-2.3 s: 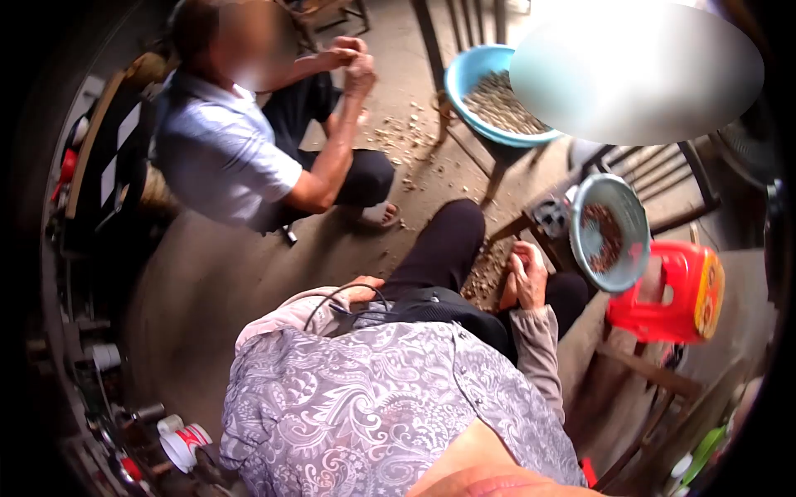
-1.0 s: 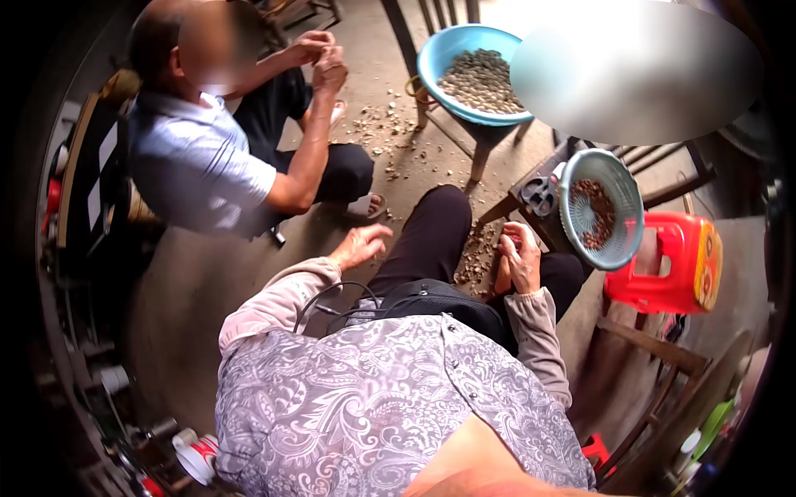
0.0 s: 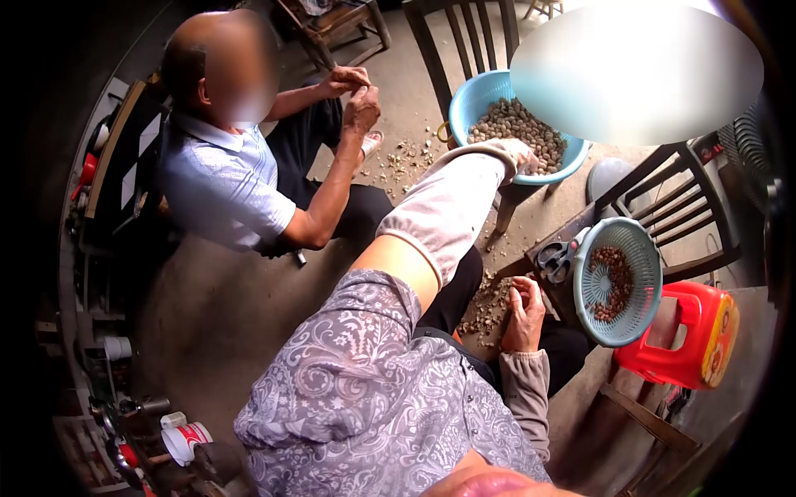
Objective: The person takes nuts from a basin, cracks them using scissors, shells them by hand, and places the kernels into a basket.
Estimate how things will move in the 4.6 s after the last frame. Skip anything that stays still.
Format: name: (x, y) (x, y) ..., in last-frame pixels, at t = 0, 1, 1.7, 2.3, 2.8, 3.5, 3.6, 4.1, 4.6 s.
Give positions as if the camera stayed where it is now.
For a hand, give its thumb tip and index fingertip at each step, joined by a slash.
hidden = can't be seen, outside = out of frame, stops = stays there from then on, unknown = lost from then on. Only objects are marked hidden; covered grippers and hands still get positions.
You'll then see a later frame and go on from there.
dark-handled scissors: (560, 257) (560, 257) (560, 257) (560, 257) (560, 257) (577, 267) (577, 262) (500, 302) (496, 311)
small pale nut: hidden hidden hidden hidden (515, 299) (526, 301) (528, 301) (536, 302) (526, 304)
left hand: (517, 170)/(528, 168) (509, 137)/(509, 135) (516, 310)/(527, 309) (499, 315)/(503, 308) (513, 305)/(512, 295) (567, 282)/(572, 258) (569, 278)/(565, 258) (500, 321)/(495, 313) (489, 317)/(501, 300)
right hand: (515, 291)/(516, 283) (516, 286)/(518, 280) (542, 290)/(516, 280) (521, 298)/(497, 297) (518, 302)/(515, 295) (528, 323)/(530, 319) (532, 320)/(534, 316) (536, 309)/(539, 303) (525, 307)/(527, 302)

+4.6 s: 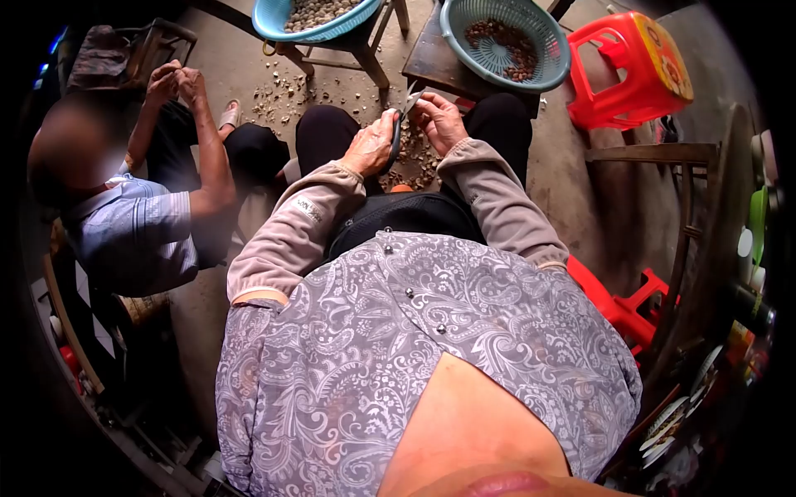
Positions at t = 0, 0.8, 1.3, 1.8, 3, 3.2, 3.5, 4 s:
dark-handled scissors: (398, 125) (387, 133) (389, 128) (388, 130) (441, 57) (430, 56) stops
small pale nut: (417, 97) (402, 103) (406, 96) (402, 97) (446, 86) (428, 89) (409, 102) (406, 104)
left hand: (396, 134)/(393, 114) (386, 143)/(387, 128) (391, 144)/(384, 116) (387, 145)/(383, 126) (434, 57)/(434, 56) (424, 92)/(428, 86) (407, 107)/(403, 102) (407, 105)/(402, 107)
right hand: (418, 100)/(417, 96) (406, 102)/(405, 102) (410, 98)/(406, 98) (406, 99)/(404, 101) (451, 88)/(450, 83) (436, 91)/(433, 88) (416, 102)/(413, 101) (411, 104)/(410, 104)

